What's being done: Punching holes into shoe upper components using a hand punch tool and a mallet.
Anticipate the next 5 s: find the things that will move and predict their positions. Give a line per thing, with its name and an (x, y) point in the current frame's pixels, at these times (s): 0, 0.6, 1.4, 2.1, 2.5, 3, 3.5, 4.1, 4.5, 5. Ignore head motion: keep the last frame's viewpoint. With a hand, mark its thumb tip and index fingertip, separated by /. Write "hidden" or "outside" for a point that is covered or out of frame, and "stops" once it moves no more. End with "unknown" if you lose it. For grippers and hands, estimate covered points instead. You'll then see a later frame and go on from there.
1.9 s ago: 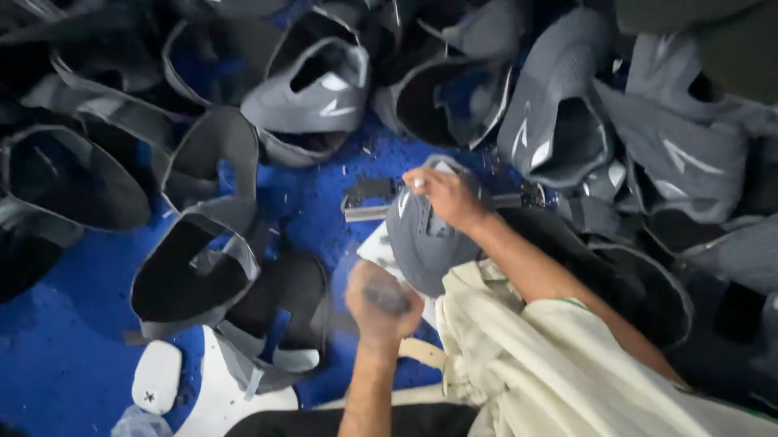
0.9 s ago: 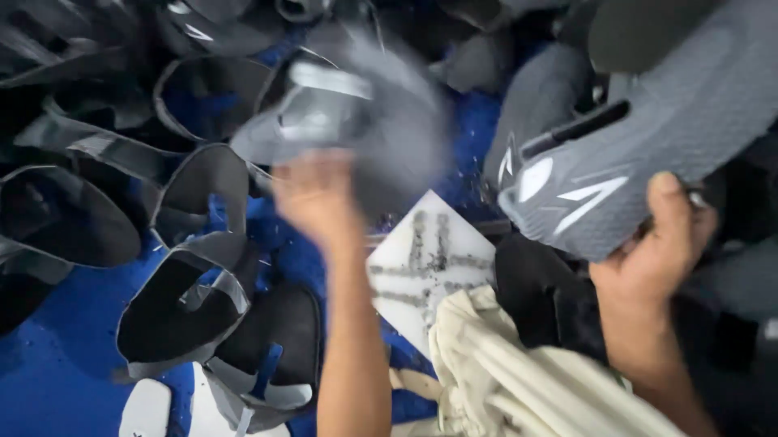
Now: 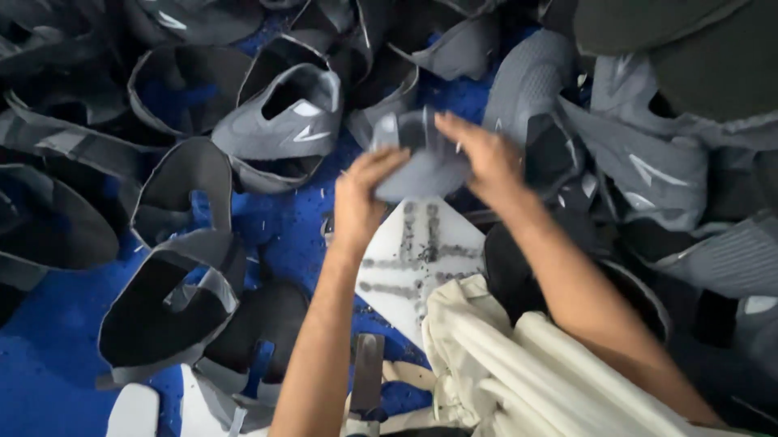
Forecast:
flat metal bar mallet with wrapped handle: (367, 379) (368, 372) (368, 364) (374, 334) outside outside outside outside (376, 305) outside
small steel hole punch: (459, 148) (443, 190) (425, 236) (438, 215) (430, 238) (432, 215) (434, 199) (436, 191) (461, 169) (402, 230)
grey shoe upper with white markings: (419, 158) (423, 247) (426, 252) stops
left hand: (387, 197)/(404, 165) (411, 326)/(423, 290) outside/(345, 383) (406, 384)/(383, 378) (419, 385)/(387, 371) (416, 377)/(381, 373) (420, 364)/(387, 352) (417, 381)/(368, 384) (407, 360)/(387, 354) (378, 431)/(358, 413)
right hand: (464, 174)/(438, 135) (470, 284)/(445, 261) (423, 242)/(420, 244) (432, 210)/(428, 218) (425, 242)/(418, 237) (426, 216)/(420, 218) (430, 205)/(424, 207) (429, 190)/(424, 188) (449, 174)/(446, 182) (397, 236)/(395, 240)

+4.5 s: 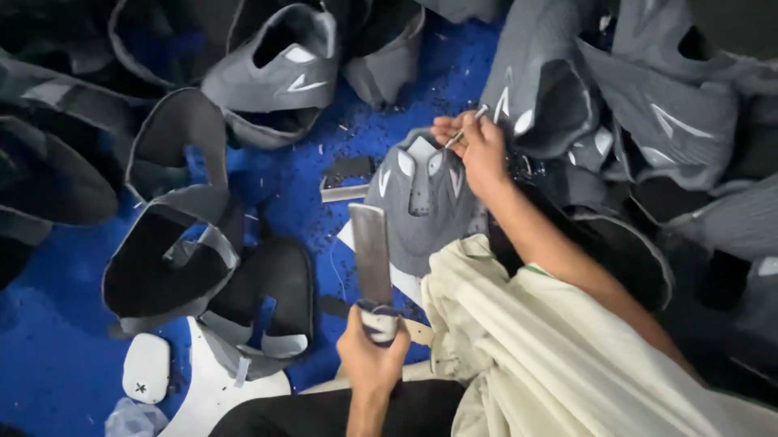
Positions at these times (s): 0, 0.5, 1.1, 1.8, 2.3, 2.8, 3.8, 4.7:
flat metal bar mallet with wrapped handle: (373, 269) (333, 424) (373, 312) (373, 260) (370, 262) (396, 214) (370, 325) (370, 325)
small steel hole punch: (466, 127) (403, 194) (401, 198) (416, 162) (417, 160) (443, 161) (494, 163) hidden
grey shoe upper with white markings: (383, 58) (383, 58) (383, 58) (383, 58) (383, 58) (383, 58) (383, 58) (427, 157)
left hand: (404, 324)/(384, 317) (369, 391)/(349, 373) (395, 310)/(378, 303) (403, 309)/(380, 305) (400, 302)/(378, 299) (406, 285)/(378, 271) (385, 69)/(342, 24) (392, 170)/(394, 136)
right hand: (453, 134)/(449, 143) (398, 200)/(396, 204) (402, 201)/(391, 198) (407, 159)/(402, 166) (409, 157)/(407, 161) (413, 166)/(400, 158) (482, 172)/(479, 170) (454, 155)/(436, 118)

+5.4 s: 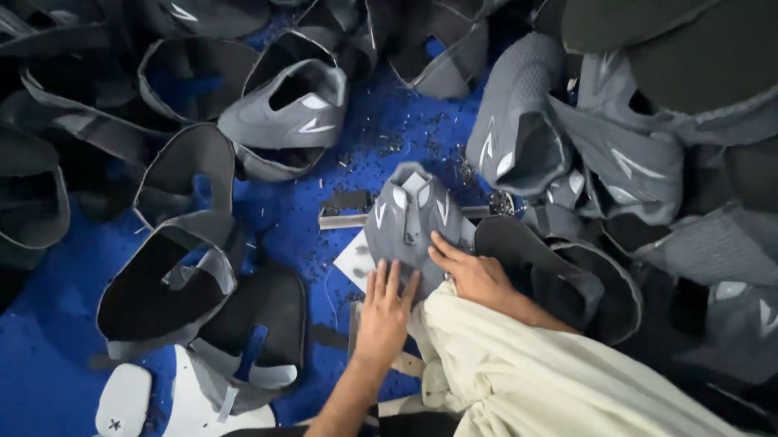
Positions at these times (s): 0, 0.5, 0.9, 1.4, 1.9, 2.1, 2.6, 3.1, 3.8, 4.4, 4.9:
flat metal bar mallet with wrapped handle: (357, 334) (367, 348) (341, 313) (394, 277) (349, 406) (395, 266) (395, 259) (407, 249) (387, 244) (321, 409) (271, 393)
small steel hole punch: hidden (427, 217) (419, 223) (433, 212) (423, 218) (430, 212) (418, 213) (422, 199) (427, 179) (399, 213) (404, 205)
left hand: (403, 301)/(417, 270) (385, 413)/(346, 360) (372, 416)/(325, 358) (411, 344)/(387, 331) (395, 349)/(379, 335) (416, 330)/(390, 315) (414, 323)/(388, 304) (413, 314)/(387, 302) (409, 301)/(383, 284) (373, 396)/(324, 383) (374, 337)/(342, 334)
right hand: (455, 274)/(434, 248) (420, 219)/(419, 220) (419, 230)/(414, 229) (428, 208)/(422, 215) (420, 223)/(411, 218) (423, 216)/(415, 217) (422, 208)/(411, 209) (420, 207)/(410, 201) (429, 176)/(422, 180) (395, 220)/(391, 222) (396, 207)/(394, 211)

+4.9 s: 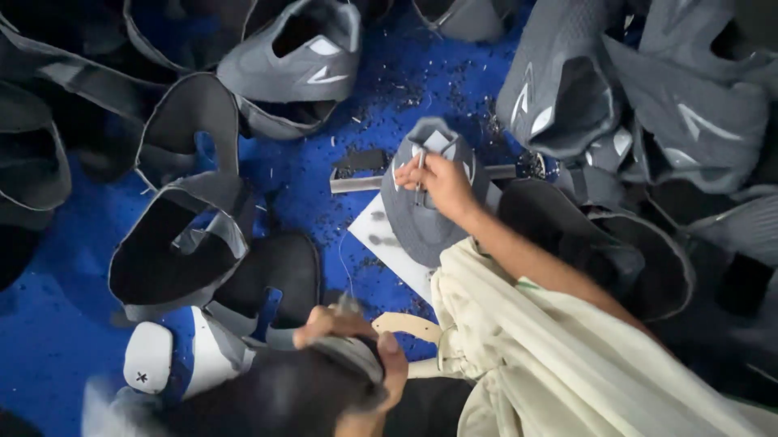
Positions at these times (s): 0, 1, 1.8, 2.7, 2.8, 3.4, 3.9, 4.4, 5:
flat metal bar mallet with wrapped handle: (280, 391) (311, 389) (401, 200) (382, 331) (382, 331) (382, 331) (382, 331) (382, 331) (386, 292)
small steel hole punch: (421, 169) (424, 148) hidden (515, 151) (500, 147) hidden hidden hidden (461, 169)
grey shoe upper with white markings: (294, 55) (294, 55) (294, 55) (294, 55) (294, 55) (431, 223) (426, 88) (429, 195) (431, 194)
left hand: (390, 322)/(355, 318) (392, 314)/(355, 310) (407, 280)/(376, 255) (371, 47)/outside (369, 64)/(359, 8) (411, 295)/(370, 262) (396, 116)/(396, 81) (402, 249)/(426, 216) (416, 323)/(405, 282)
right hand: (412, 171)/(409, 175) (418, 149)/(416, 155) (412, 150)/(408, 147) (501, 145)/(487, 138) (496, 145)/(479, 144) (462, 245)/(445, 234) (473, 95)/(458, 41) (481, 222)/(455, 192) (450, 180)/(440, 173)

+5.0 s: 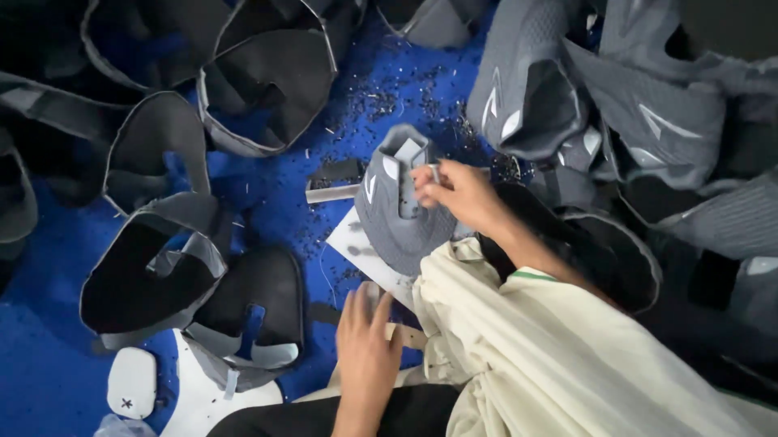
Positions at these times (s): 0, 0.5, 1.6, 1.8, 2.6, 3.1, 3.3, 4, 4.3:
flat metal bar mallet with wrapped handle: (370, 303) (361, 332) (346, 404) (382, 258) (299, 414) (240, 413) (395, 204) outside (330, 257)
small steel hole punch: (435, 177) (413, 192) (414, 192) (419, 189) (420, 160) (420, 143) (413, 154) (392, 188) (392, 174)
left hand: (399, 335)/(385, 294) (387, 402)/(345, 352) (400, 347)/(367, 337) (408, 317)/(382, 303) (391, 328)/(351, 328) (395, 301)/(361, 290) (407, 284)/(377, 267) (348, 413)/(325, 389) (380, 319)/(355, 318)
right hand: (425, 189)/(415, 182) (408, 201)/(409, 204) (411, 194)/(401, 194) (417, 188)/(412, 191) (414, 161)/(409, 167) (413, 141)/(411, 145) (414, 161)/(406, 152) (385, 195)/(381, 198) (384, 177)/(378, 180)

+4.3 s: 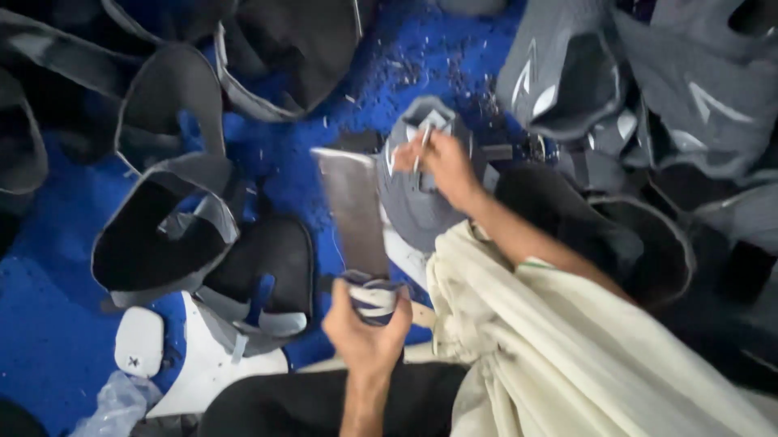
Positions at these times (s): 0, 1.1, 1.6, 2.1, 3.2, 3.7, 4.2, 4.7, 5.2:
flat metal bar mallet with wrapped handle: (355, 228) (318, 381) (239, 372) (382, 319) hidden (396, 337) (396, 337) (402, 312) (270, 331)
small steel hole punch: (422, 151) (429, 132) (431, 114) (490, 137) hidden (508, 91) (474, 137) (452, 167) (446, 186)
grey shoe upper with white markings: (289, 55) (289, 55) (289, 55) (289, 55) (428, 171) (445, 103) (440, 186) stops
left hand: (404, 293)/(378, 290) (415, 303)/(375, 294) (412, 324)/(353, 309) (384, 367)/(373, 344) (460, 251)/(458, 238) (403, 119)/(404, 98) (412, 260)/(432, 235) (402, 368)/(372, 315) (405, 370)/(351, 317)
right hand: (413, 154)/(407, 156) (420, 132)/(417, 140) (422, 115)/(420, 121) (510, 113)/(491, 117) (484, 181)/(467, 182) (482, 114)/(472, 74) (481, 242)/(462, 207) (445, 172)/(446, 174) (443, 188)/(427, 180)

